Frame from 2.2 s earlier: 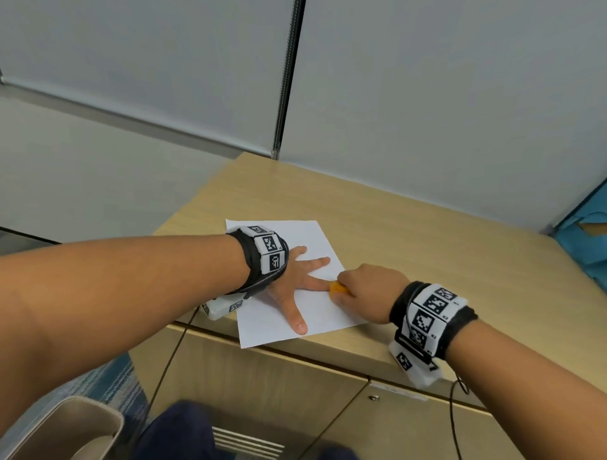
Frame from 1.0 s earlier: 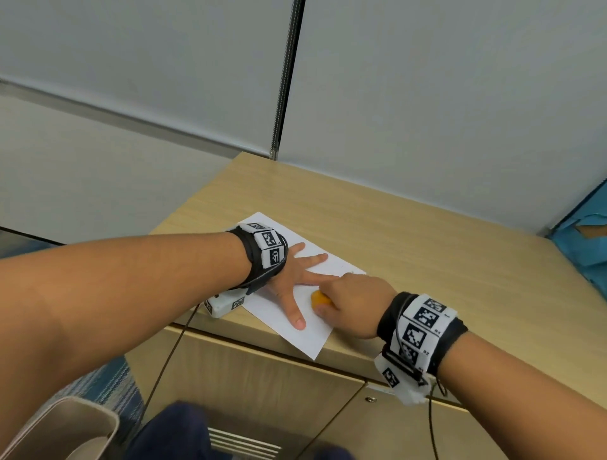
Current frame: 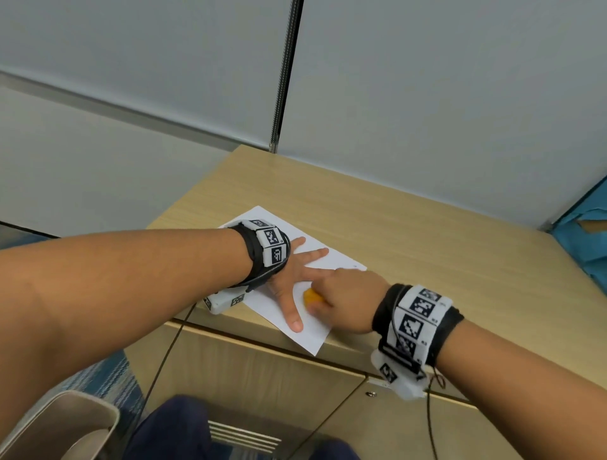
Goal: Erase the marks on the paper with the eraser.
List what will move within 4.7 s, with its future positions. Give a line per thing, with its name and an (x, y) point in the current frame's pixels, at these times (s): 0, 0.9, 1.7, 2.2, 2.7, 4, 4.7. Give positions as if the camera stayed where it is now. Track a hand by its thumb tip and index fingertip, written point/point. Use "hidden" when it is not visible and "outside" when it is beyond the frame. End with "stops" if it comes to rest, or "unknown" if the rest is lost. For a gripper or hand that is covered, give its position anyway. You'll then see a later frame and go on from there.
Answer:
white sheet of paper: (289, 278) (287, 277) (286, 264) stops
orange eraser: (312, 298) (311, 313) (317, 300) (320, 294) (366, 244) (327, 287) (330, 292)
left hand: (292, 329)/(333, 270) (290, 331)/(338, 270) (302, 320)/(340, 257) (300, 321)/(338, 256) (296, 319)/(336, 256) (288, 319)/(326, 277) (288, 319)/(326, 274)
right hand: (309, 293)/(321, 299) (309, 311)/(324, 313) (313, 301)/(327, 302) (317, 293)/(333, 297) (357, 247)/(373, 258) (320, 287)/(333, 294) (326, 292)/(340, 299)

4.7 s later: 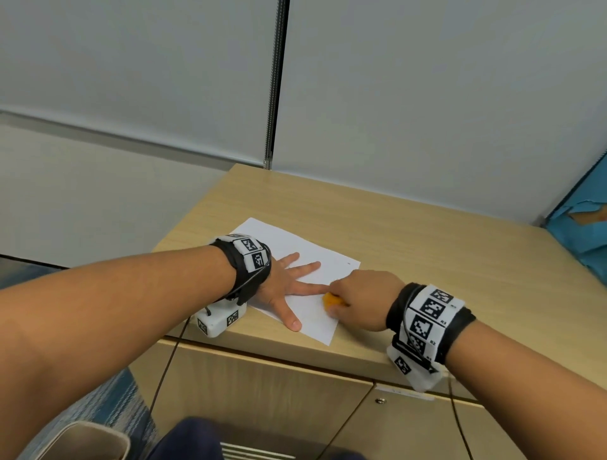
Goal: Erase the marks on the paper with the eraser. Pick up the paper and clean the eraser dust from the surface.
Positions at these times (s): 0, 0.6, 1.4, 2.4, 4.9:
white sheet of paper: (287, 278) (279, 285) (263, 298) (154, 348) outside
orange eraser: (332, 301) (401, 299) (408, 307) (408, 307) hidden
left hand: (293, 331)/(327, 284) (315, 337)/(328, 293) (213, 281)/(216, 266) (28, 369)/(32, 324) (82, 455)/(87, 437)
right hand: (328, 302)/(342, 307) (396, 301)/(407, 298) (318, 336)/(334, 308) (245, 353)/(255, 376) (83, 454)/(79, 459)

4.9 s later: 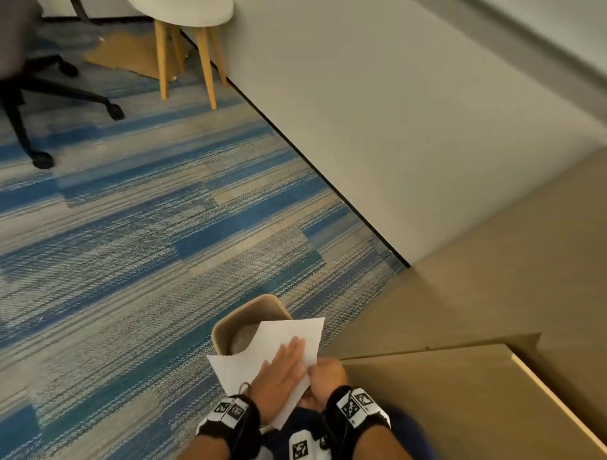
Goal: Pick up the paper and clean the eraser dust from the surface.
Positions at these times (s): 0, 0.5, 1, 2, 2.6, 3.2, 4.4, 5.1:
white sheet of paper: (270, 362) (280, 357) (291, 363) (305, 356) (307, 364) (306, 362) (310, 355) (491, 416)
left hand: (300, 365)/(300, 342) (289, 352)/(279, 330) (285, 365)/(274, 343) (265, 348)/(256, 339) (244, 354)/(247, 356) (259, 386)/(250, 355) (208, 355)/(211, 360) (269, 388)/(274, 335)
right hand: (301, 364)/(296, 366) (312, 370)/(298, 367) (315, 370)/(304, 367) (338, 377)/(322, 370) (352, 381)/(339, 386) (346, 380)/(334, 383) (388, 393)/(370, 382) outside

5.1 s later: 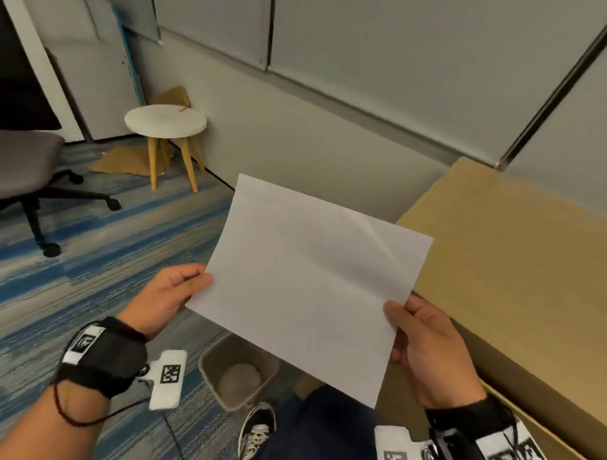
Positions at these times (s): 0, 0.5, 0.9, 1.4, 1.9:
white sheet of paper: (308, 283) (576, 319) (601, 334) outside outside
left hand: (213, 275)/(224, 280) (487, 247)/(511, 217) (534, 278)/(543, 266) (542, 296)/(558, 281) (574, 324)/(562, 290)
right hand: (391, 306)/(371, 301) outside outside outside outside

